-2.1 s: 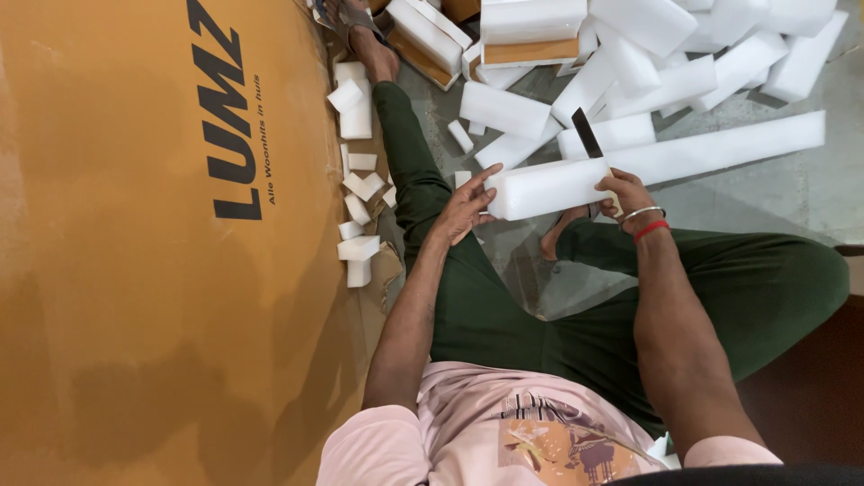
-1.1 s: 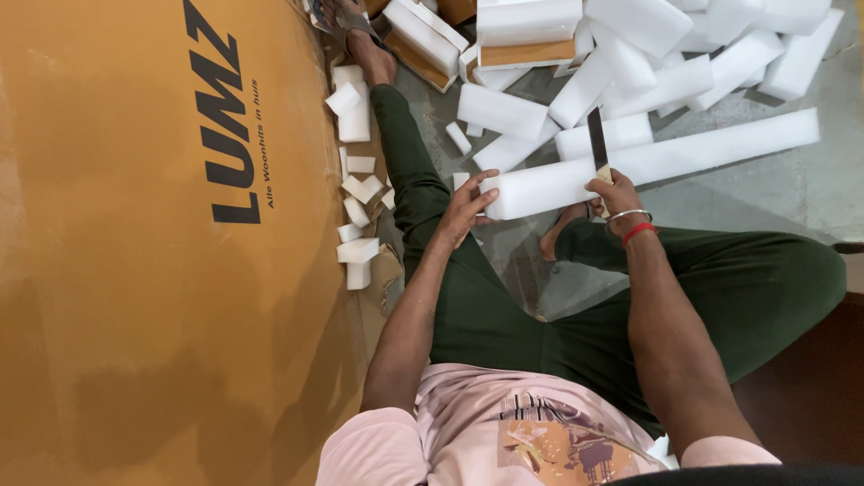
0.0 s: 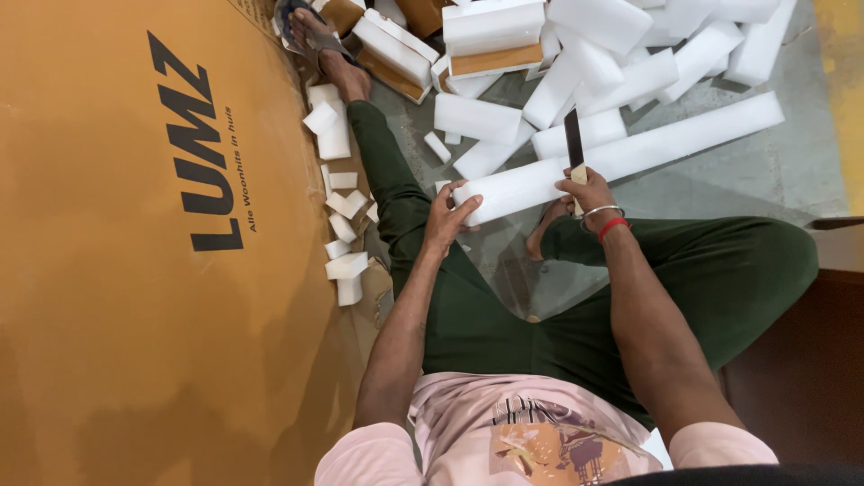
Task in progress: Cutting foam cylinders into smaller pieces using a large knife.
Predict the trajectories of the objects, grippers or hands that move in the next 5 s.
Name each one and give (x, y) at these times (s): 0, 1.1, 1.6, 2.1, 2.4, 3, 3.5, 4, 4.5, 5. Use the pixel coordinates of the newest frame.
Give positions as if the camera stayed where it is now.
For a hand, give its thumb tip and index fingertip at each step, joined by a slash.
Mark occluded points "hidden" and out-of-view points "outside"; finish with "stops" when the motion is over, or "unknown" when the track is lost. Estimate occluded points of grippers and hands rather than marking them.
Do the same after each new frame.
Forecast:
large knife with pale handle: (576, 155) (570, 206) (573, 197) (569, 186) (550, 209) (514, 204) (514, 206) (508, 193) (508, 203) (491, 178)
short white foam block: (512, 190) (538, 185) (517, 191) (461, 206) (444, 196) (446, 205) stops
long white foam strip: (632, 153) (662, 140) (708, 101) (672, 108) (607, 161) (605, 170) (610, 173) (616, 176) (616, 180) (610, 181)
left hand: (478, 199)/(467, 181) (504, 198)/(492, 170) (514, 199)/(490, 133) (513, 209)/(499, 152) (480, 204)/(479, 160) (480, 217)/(478, 173) (481, 223)/(477, 181) stops
right hand: (558, 182)/(564, 173) (595, 171)/(576, 169) (568, 180)/(570, 159) (543, 190)/(550, 180) (538, 237)/(536, 228) (517, 239)/(526, 227) (517, 243)/(523, 234) (510, 233)/(521, 226) (509, 234)/(521, 227) (509, 230)/(515, 228)

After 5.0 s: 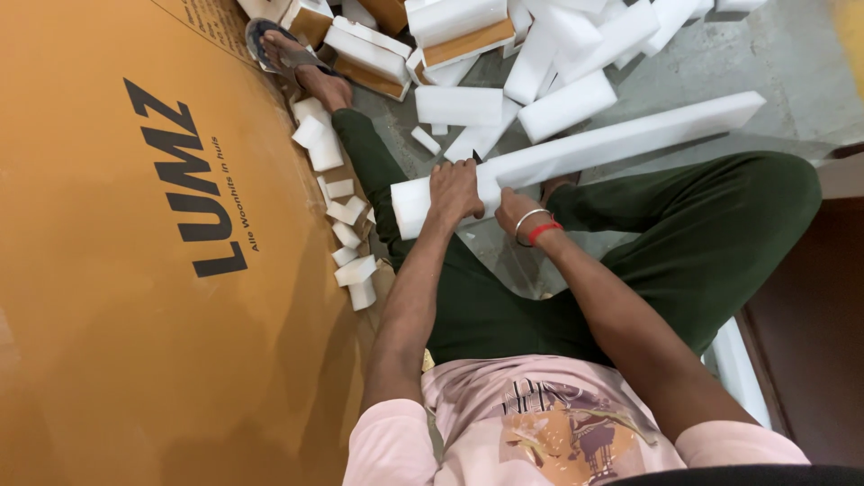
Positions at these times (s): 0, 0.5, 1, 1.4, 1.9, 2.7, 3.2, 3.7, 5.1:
large knife with pale handle: (483, 167) (509, 216) (500, 229) (545, 122) (540, 114) (585, 96) (692, 18) (581, 99) (555, 129)
short white foam block: (441, 207) (443, 207) (440, 202) (467, 203) (505, 219) (552, 153) (592, 91) (529, 154) (506, 169)
long white foam strip: (583, 151) (579, 160) (647, 158) (647, 158) (647, 158) (647, 158) (636, 166) (585, 136) (545, 144)
cut white foam piece: hidden hidden (442, 181) (505, 162) (555, 167) hidden hidden hidden hidden
left hand: (477, 215)/(470, 175) (477, 217)/(471, 176) (475, 211)/(468, 166) (494, 197)/(475, 134) (505, 221)/(502, 197) (508, 168)/(497, 144) (531, 192)/(501, 160) (467, 187)/(461, 156) (474, 186)/(462, 161)
right hand: (510, 216)/(515, 213) (513, 236)/(523, 232) (510, 241)/(515, 239) (519, 176)/(536, 146) (557, 158)/(559, 115) (581, 139)/(581, 90) (663, 77)/(677, 57) (586, 134)/(583, 131) (548, 161)/(550, 155)

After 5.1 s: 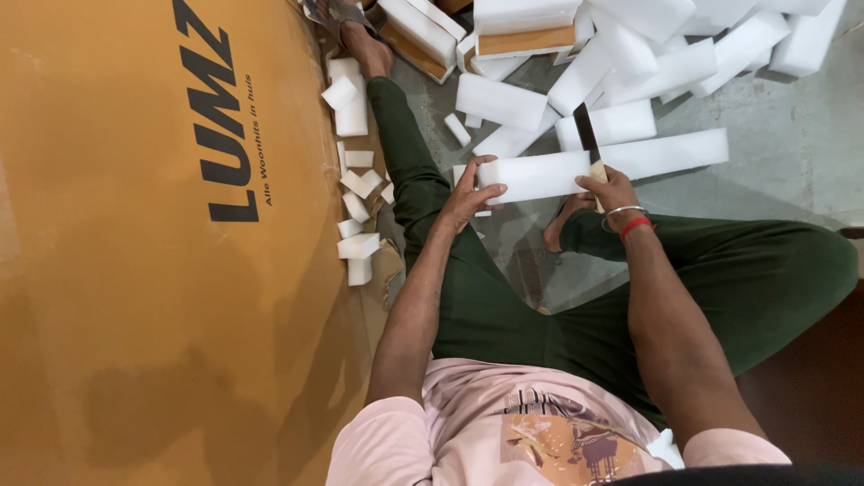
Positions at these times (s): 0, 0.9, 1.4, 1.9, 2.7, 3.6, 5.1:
large knife with pale handle: (591, 149) (593, 149) (593, 148) (594, 146) (593, 147) (568, 215) (626, 191)
short white foam block: (536, 177) (535, 179) (532, 178) (531, 176) (530, 176) (538, 178) (479, 175)
long white foam strip: (614, 162) (615, 160) (617, 161) (619, 159) (616, 160) (623, 158) (636, 129)
left hand: (504, 187)/(495, 159) (504, 189)/(497, 163) (499, 184)/(492, 162) (498, 182)/(491, 160) (500, 183)/(491, 160) (505, 188)/(499, 160) (515, 192)/(514, 141)
right hand: (578, 178)/(580, 173) (576, 178)/(580, 174) (574, 176)/(580, 173) (573, 175)/(579, 168) (572, 175)/(579, 168) (593, 168)/(574, 183) (590, 206)/(604, 202)

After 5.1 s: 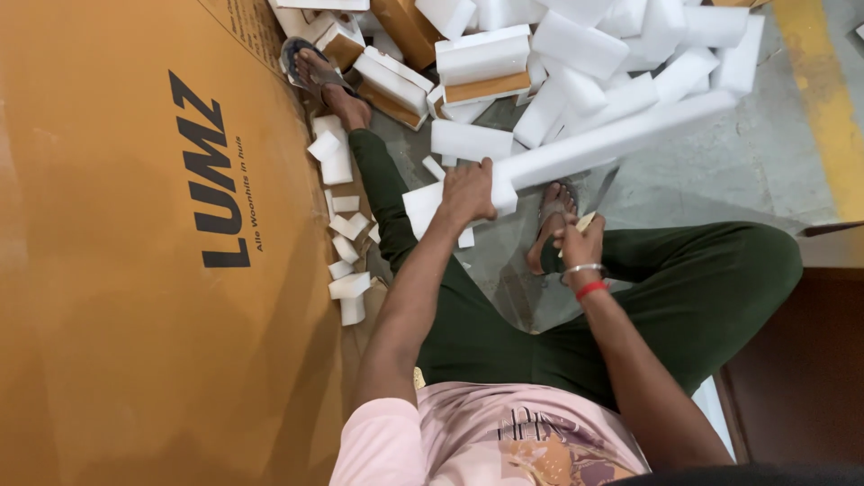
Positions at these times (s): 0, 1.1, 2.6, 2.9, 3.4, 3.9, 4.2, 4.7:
large knife with pale handle: (594, 205) (515, 208) (513, 245) (506, 237) (546, 167) (529, 157) (519, 151) (736, 94)
short white foam block: (455, 204) (458, 220) (463, 229) (456, 205) (484, 236) (495, 233) (506, 222) (628, 127)
long white foam strip: (587, 149) (576, 183) (600, 206) stops
cut white foam piece: hidden hidden hidden (491, 179) (519, 211) (627, 17) hidden hidden
left hand: (490, 216)/(484, 169) (488, 231)/(489, 198) (490, 242)/(493, 210) (494, 220)/(487, 171) (499, 237)/(499, 187) (506, 231)/(495, 200) (516, 221)/(502, 187) (505, 193)/(481, 182)
right hand: (563, 222)/(576, 218) (523, 247)/(533, 244) (508, 260)/(518, 256) (507, 257)/(513, 250) (526, 214)/(538, 184) (604, 51)/(645, 1) (532, 200)/(536, 149) (685, 136)/(702, 116)

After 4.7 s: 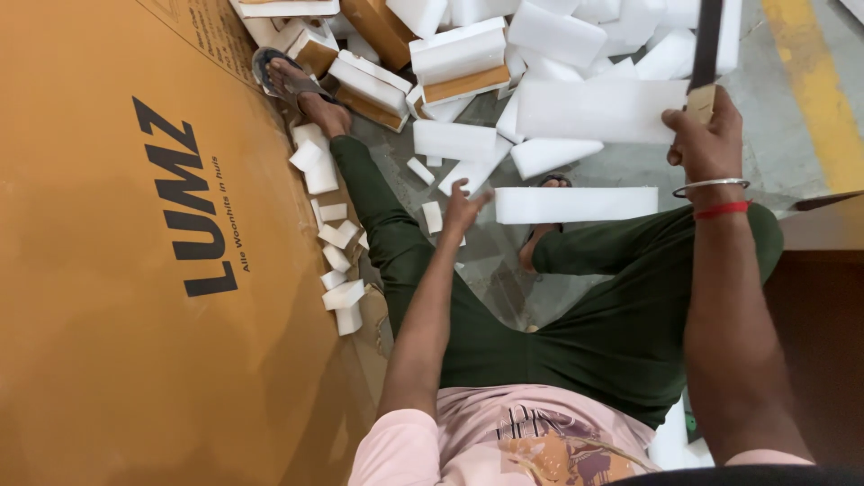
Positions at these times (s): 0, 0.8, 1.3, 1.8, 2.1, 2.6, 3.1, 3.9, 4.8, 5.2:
large knife with pale handle: (705, 68) (563, 154) (544, 151) (540, 152) (538, 151) (539, 148) (549, 197) (537, 187) (490, 189) (474, 194)
short white foam block: (601, 111) (519, 194) (499, 201) (498, 202) (496, 200) (488, 197) (505, 185) (485, 232) (426, 210) (412, 214)
long white foam strip: (576, 204) (522, 180) (546, 172) (544, 175) (545, 177) (551, 172) (566, 122) (519, 110) (494, 161) (465, 161)
left hand: (489, 186)/(466, 177) (460, 210)/(452, 178) (466, 220)/(453, 186) (468, 220)/(453, 186) (463, 216)/(451, 187) (454, 212)/(442, 187) (473, 220)/(453, 180) (507, 224)/(478, 163) (459, 209)/(454, 170) (444, 209)/(439, 170)
right hand: (658, 115)/(674, 92) (566, 182)/(564, 172) (549, 186)/(543, 172) (546, 186)/(539, 173) (544, 185)/(542, 175) (534, 182)/(537, 172) (558, 161)/(555, 173) (505, 197)/(516, 175) (503, 226)/(511, 215) (490, 238)/(496, 222)

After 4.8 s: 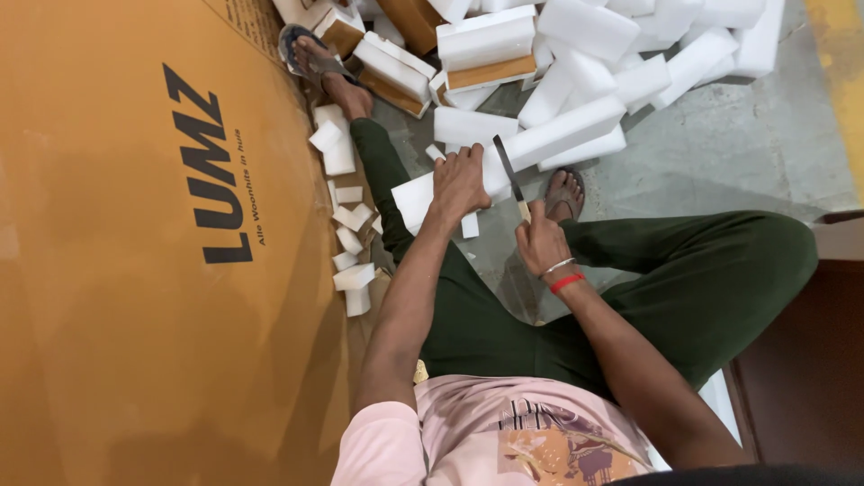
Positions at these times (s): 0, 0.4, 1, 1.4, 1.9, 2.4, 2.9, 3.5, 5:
large knife with pale handle: (513, 181) (496, 185) (484, 167) (493, 193) (479, 164) (493, 206) (495, 222) (547, 138) (640, 121)
short white foam block: (445, 197) (431, 201) (432, 204) (430, 203) (437, 207) (438, 207) (432, 202) (502, 211) (598, 180)
long white foam strip: (540, 146) (508, 143) (504, 153) (515, 151) (538, 165) (526, 174) (526, 174) (526, 174) (510, 171)
cut white foam piece: hidden hidden hidden hidden hidden (434, 190) (428, 184) (529, 181) hidden
left hand: (479, 199)/(477, 159) (463, 198)/(463, 158) (460, 199)/(463, 168) (463, 198)/(462, 168) (468, 201)/(468, 178) (476, 205)/(469, 178) (464, 199)/(462, 171) (508, 224)/(498, 162) (481, 191)/(471, 164)
right hand: (522, 220)/(532, 209) (509, 231)/(516, 215) (496, 211)/(506, 199) (506, 229)/(514, 219) (498, 218)/(506, 209) (496, 224)/(503, 215) (503, 241)/(511, 232) (532, 192)/(543, 152) (633, 179)/(651, 141)

